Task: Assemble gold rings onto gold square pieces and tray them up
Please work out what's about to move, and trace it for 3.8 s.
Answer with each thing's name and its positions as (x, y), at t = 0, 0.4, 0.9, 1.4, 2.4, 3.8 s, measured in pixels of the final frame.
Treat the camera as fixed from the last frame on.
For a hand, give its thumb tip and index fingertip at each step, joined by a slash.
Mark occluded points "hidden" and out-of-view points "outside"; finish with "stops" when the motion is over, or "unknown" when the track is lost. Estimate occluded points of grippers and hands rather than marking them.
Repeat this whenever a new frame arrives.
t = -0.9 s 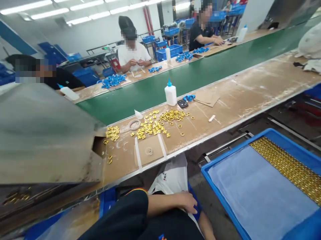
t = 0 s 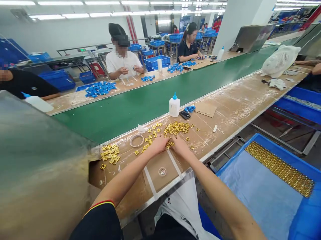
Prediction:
handful of gold square pieces: (170, 143) (169, 146) (161, 140) (173, 139) (259, 194) (262, 196)
left hand: (164, 148)/(168, 142) (165, 147)/(168, 144) (161, 141)/(160, 144) (169, 129)/(166, 130) (258, 189)/(257, 185) (148, 154)/(153, 150)
right hand: (171, 146)/(169, 140) (170, 152)/(169, 143) (168, 143)/(166, 145) (180, 142)/(177, 143) (276, 200)/(272, 196) (157, 151)/(156, 147)

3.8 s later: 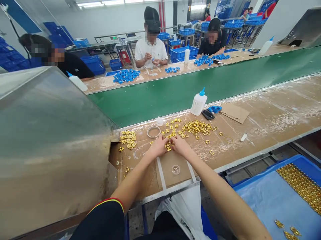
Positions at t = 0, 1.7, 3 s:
handful of gold square pieces: (169, 143) outside (277, 218)
right hand: (172, 146)/(171, 142) outside (214, 153)/(211, 148)

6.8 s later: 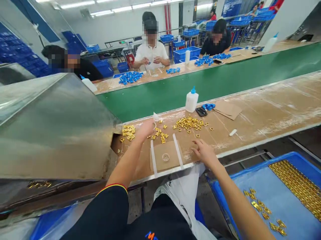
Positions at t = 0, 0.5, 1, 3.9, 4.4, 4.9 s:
handful of gold square pieces: (160, 135) (160, 134) (163, 132) (266, 236) stops
left hand: (156, 132)/(158, 126) (157, 139)/(159, 129) (161, 135)/(162, 132) unknown
right hand: (192, 148)/(190, 143) (160, 141)/(161, 131) (163, 140)/(165, 136) outside unknown

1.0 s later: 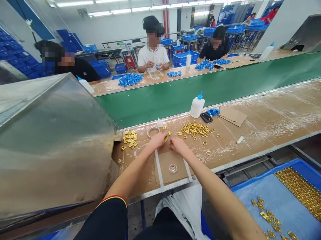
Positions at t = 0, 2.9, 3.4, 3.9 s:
handful of gold square pieces: (168, 138) outside stops
right hand: (168, 147)/(169, 143) outside unknown

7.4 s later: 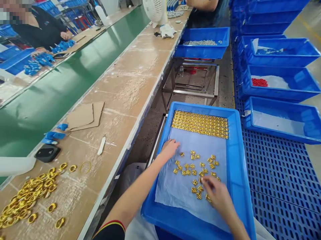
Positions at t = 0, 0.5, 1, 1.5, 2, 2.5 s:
gold square piece with ring: (202, 179) (176, 133) (174, 135) (176, 136) (173, 134) (175, 131)
left hand: (175, 147)/(177, 147) (201, 192)/(200, 190) (172, 164)/(176, 162) (170, 161)/(174, 162) stops
right hand: (200, 177)/(198, 182) (177, 133)/(175, 134) (175, 136)/(174, 134) (176, 138)/(176, 134) (174, 135)/(175, 135) (174, 131)/(175, 132)

